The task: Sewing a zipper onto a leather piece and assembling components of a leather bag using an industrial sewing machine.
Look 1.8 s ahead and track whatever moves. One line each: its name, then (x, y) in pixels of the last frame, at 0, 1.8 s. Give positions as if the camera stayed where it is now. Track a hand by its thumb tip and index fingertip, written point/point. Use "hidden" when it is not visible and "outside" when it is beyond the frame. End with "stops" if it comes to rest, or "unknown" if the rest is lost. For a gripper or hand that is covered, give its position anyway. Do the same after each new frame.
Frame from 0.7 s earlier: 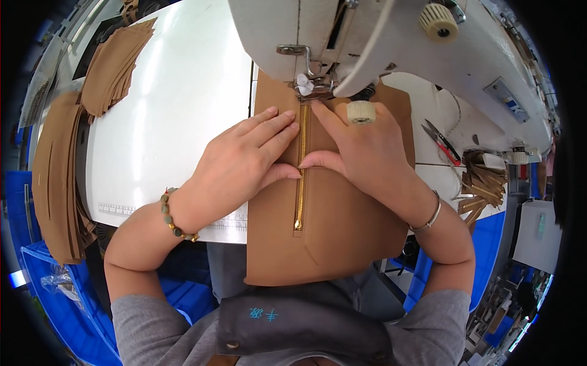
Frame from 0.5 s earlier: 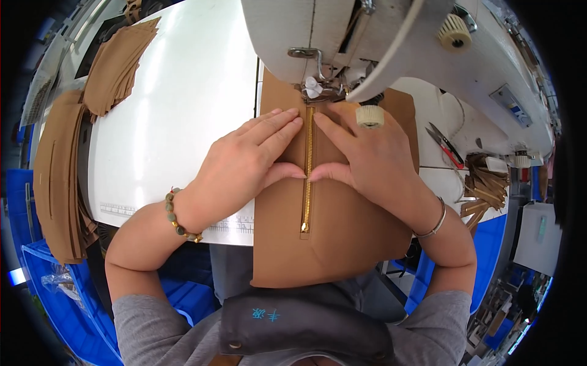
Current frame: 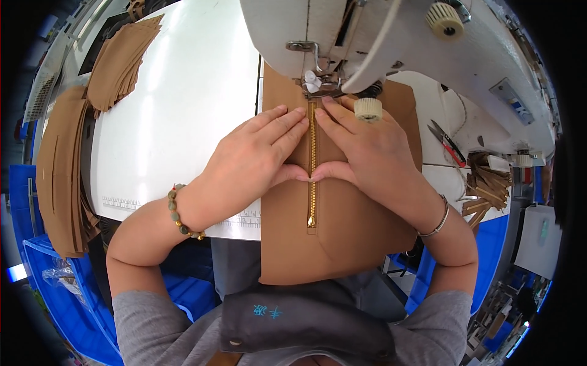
brown leather panel with gold zipper: (341, 186) (343, 171)
left hand: (297, 177)/(305, 119) (269, 233)/(272, 221)
right hand: (315, 175)/(323, 117) (346, 248)/(325, 218)

